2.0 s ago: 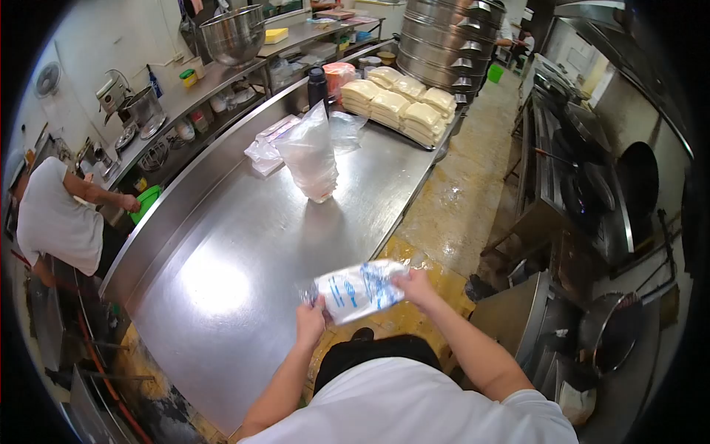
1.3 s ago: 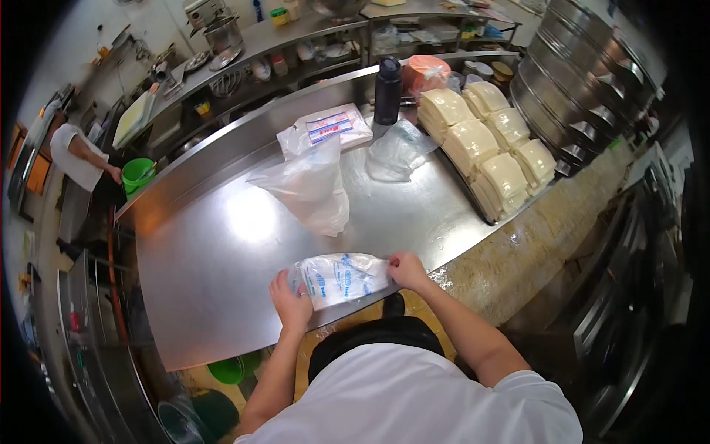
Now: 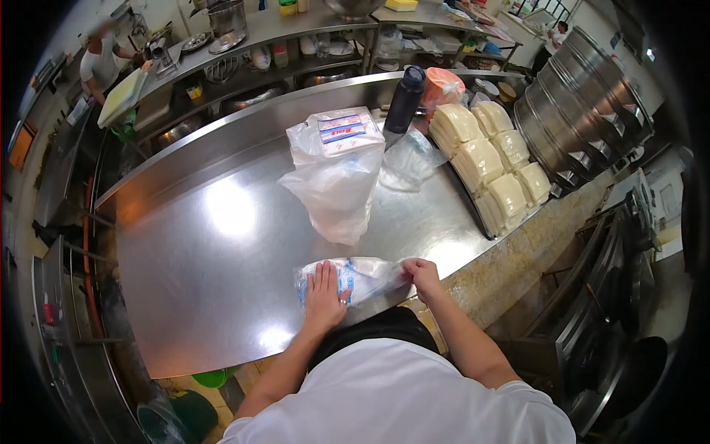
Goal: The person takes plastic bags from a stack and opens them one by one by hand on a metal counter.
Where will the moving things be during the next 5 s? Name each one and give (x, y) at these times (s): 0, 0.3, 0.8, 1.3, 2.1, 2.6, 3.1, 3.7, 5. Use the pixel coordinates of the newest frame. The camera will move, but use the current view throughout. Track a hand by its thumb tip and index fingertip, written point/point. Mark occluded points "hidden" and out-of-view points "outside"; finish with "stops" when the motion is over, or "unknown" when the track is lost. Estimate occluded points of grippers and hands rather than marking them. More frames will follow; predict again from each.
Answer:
blue-printed pack of plastic bags: (346, 282) (350, 281) (305, 291) (305, 291) (305, 291) (305, 291) (305, 291) (305, 291) (344, 280)
clear plastic bag: (388, 275) (412, 273) (443, 261) (430, 241) (399, 237) (403, 253) (336, 199) (333, 193) (333, 193)
left hand: (347, 291)/(331, 266) (355, 288)/(336, 265) (412, 239)/(411, 244) (406, 226)/(404, 230) (368, 218)/(369, 220) (383, 242)/(382, 244) (307, 199)/(311, 202) (305, 225)/(303, 217) (344, 287)/(324, 264)
right hand: (406, 261)/(402, 264) (440, 243)/(436, 250) (443, 232)/(439, 237) (420, 214)/(420, 222) (403, 209)/(402, 219) (405, 193)/(403, 214) (352, 186)/(348, 190) (407, 213)/(406, 188) (399, 260)/(396, 262)

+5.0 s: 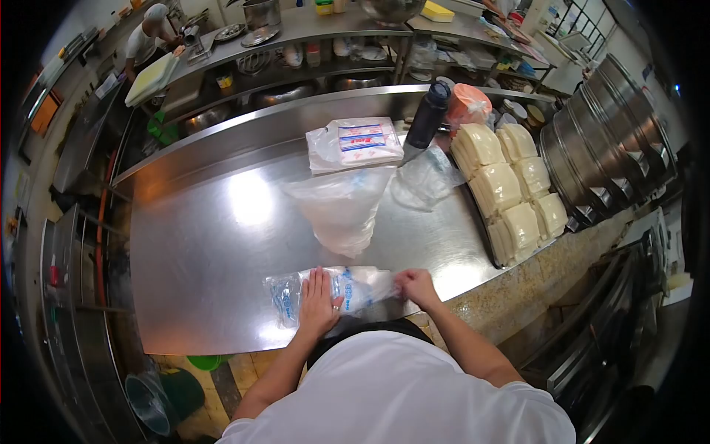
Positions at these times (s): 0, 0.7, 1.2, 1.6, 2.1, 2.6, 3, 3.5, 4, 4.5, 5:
blue-printed pack of plastic bags: (338, 293) (343, 284) (343, 284) (343, 284) (346, 280) (345, 283) (345, 285) (350, 294) stops
clear plastic bag: (383, 286) (438, 285) (431, 212) (344, 203) (354, 201) stops
clear plastic bag: hidden hidden hidden hidden hidden (383, 280) (406, 276) (397, 277) (383, 266) (399, 273) (385, 266)
left hand: (341, 298)/(324, 273) (413, 277)/(409, 271) (348, 262)/(355, 257) (304, 195)/(317, 201) (326, 273)/(318, 261) unknown
right hand: (400, 279)/(396, 280) (415, 251)/(417, 270) (401, 174)/(397, 195) (359, 191)/(357, 194) (388, 277)/(389, 270) (404, 261)/(399, 270) (440, 237)/(432, 250) (412, 239)/(413, 244) (401, 242)/(401, 242) (418, 242)/(420, 252) (432, 174)/(438, 201)

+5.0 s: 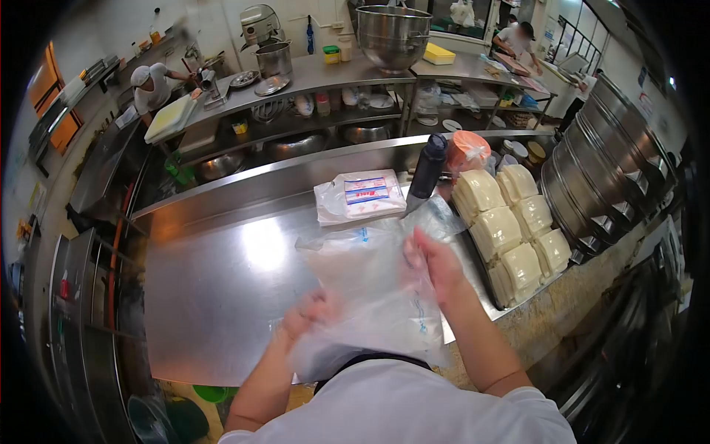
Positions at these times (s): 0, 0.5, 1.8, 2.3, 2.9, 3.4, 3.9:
clear plastic bag: (372, 314) (346, 267) (350, 263) (350, 263) hidden hidden hidden
clear plastic bag: hidden hidden (370, 338) (372, 334) (350, 267) (350, 261) (350, 257)
clear plastic bag: hidden hidden hidden hidden hidden (339, 345) (381, 355)
left hand: (319, 305)/(326, 310) (324, 271)/(330, 274) (377, 329)/(363, 332) (373, 322)/(371, 320) (324, 268)/(328, 273) (342, 298)/(334, 282) (395, 343)/(396, 323)
right hand: (417, 232)/(422, 256) (369, 258)/(368, 255) (389, 310)/(395, 318) (397, 284)/(391, 298) (368, 250)/(367, 251) (351, 289)/(362, 254) (395, 344)/(396, 344)

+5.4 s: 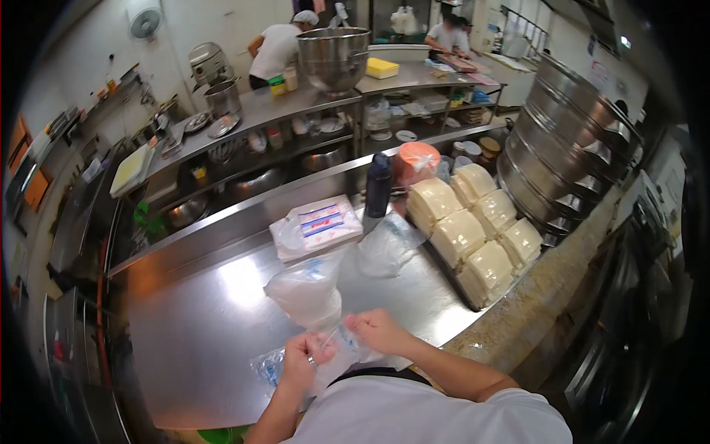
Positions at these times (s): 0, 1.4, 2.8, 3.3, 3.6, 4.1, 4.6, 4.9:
blue-printed pack of plastic bags: (272, 366) (272, 366) (272, 366) (272, 366) (272, 366) (291, 366) (293, 361) (256, 378)
clear plastic bag: (338, 353) (306, 292) hidden hidden hidden hidden hidden hidden
clear plastic bag: hidden (319, 359) (301, 302) (300, 293) stops
clear plastic bag: hidden hidden hidden hidden hidden (339, 352) (356, 350) (355, 367)
left hand: (333, 355)/(326, 351) (301, 339)/(296, 325) (257, 286)/(272, 285) (281, 306)/(281, 297) (296, 321)/(295, 306) (318, 361)/(303, 344) (317, 361)/(299, 344) (357, 352)/(356, 334)
right hand: (347, 322)/(349, 335) (336, 335)/(341, 306) (327, 233)/(331, 251) (327, 298)/(322, 278) (327, 322)/(323, 290) (351, 353)/(352, 349) (388, 312)/(389, 330) (354, 330)/(364, 350)

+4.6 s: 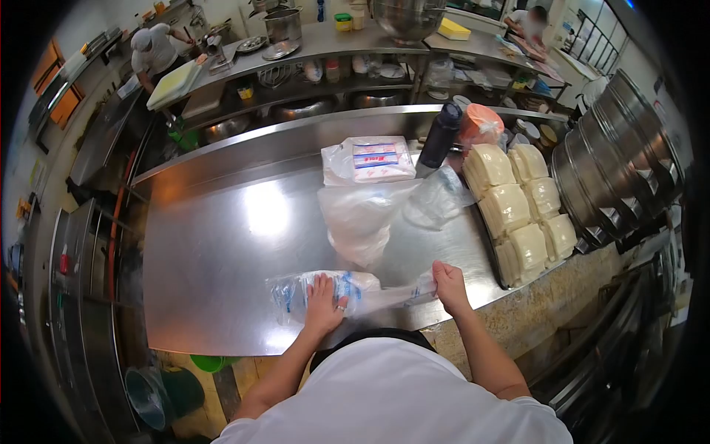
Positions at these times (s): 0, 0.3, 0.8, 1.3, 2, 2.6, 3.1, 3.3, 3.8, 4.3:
clear plastic bag: (397, 294) (413, 309) (396, 301) (389, 292) (370, 236) (363, 211) (365, 216) (365, 216) (365, 216) hidden
clear plastic bag: hidden hidden hidden hidden hidden hidden (371, 289) (371, 287) (379, 293) (377, 236)
left hand: (343, 300)/(329, 278) (406, 296)/(407, 275) (388, 285)/(376, 293) (385, 281)/(367, 292) (327, 182)/(341, 196) (349, 248)/(341, 239) (359, 266)/(357, 254) (378, 284)/(371, 267) (371, 280)/(364, 283) (332, 183)/(343, 190)
right hand: (434, 262)/(430, 281) (414, 269)/(413, 294) (398, 273)/(398, 271) (397, 266)/(398, 277) (405, 167)/(401, 182) (377, 246)/(376, 210) (377, 294)/(372, 281) (383, 280)/(380, 280) (395, 255)/(387, 274) (401, 172)/(401, 183)

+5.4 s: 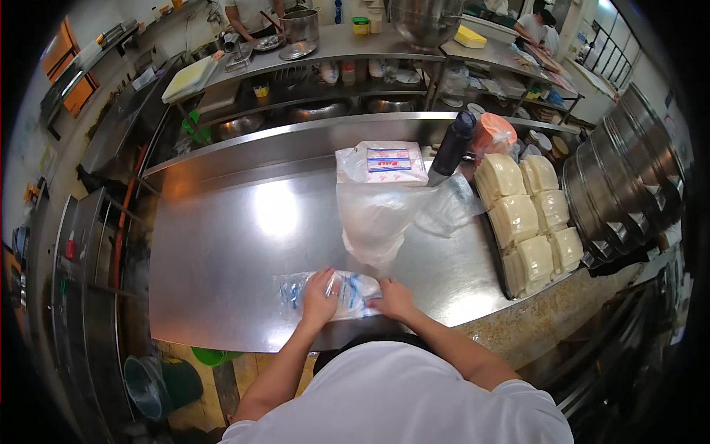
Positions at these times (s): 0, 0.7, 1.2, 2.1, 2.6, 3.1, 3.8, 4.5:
blue-printed pack of plastic bags: (338, 295) (326, 292) (346, 276) (346, 276) (346, 276) (346, 276) (343, 293) (315, 292)
clear plastic bag: hidden (407, 297) (406, 294) (401, 284) (414, 238) (375, 224) stops
left hand: (339, 286)/(332, 270) (359, 301)/(347, 276) (406, 292)/(395, 292) (403, 284)/(384, 291) (332, 188)/(355, 192) (346, 221)/(349, 218) (339, 275)/(338, 264) (360, 298)/(347, 271)
right hand: (376, 301)/(382, 287) (438, 271)/(434, 285) (419, 281)/(416, 285) (413, 258)/(421, 272) (446, 164)/(445, 179) (400, 218)/(397, 211) (373, 303)/(381, 283) (428, 273)/(424, 290)

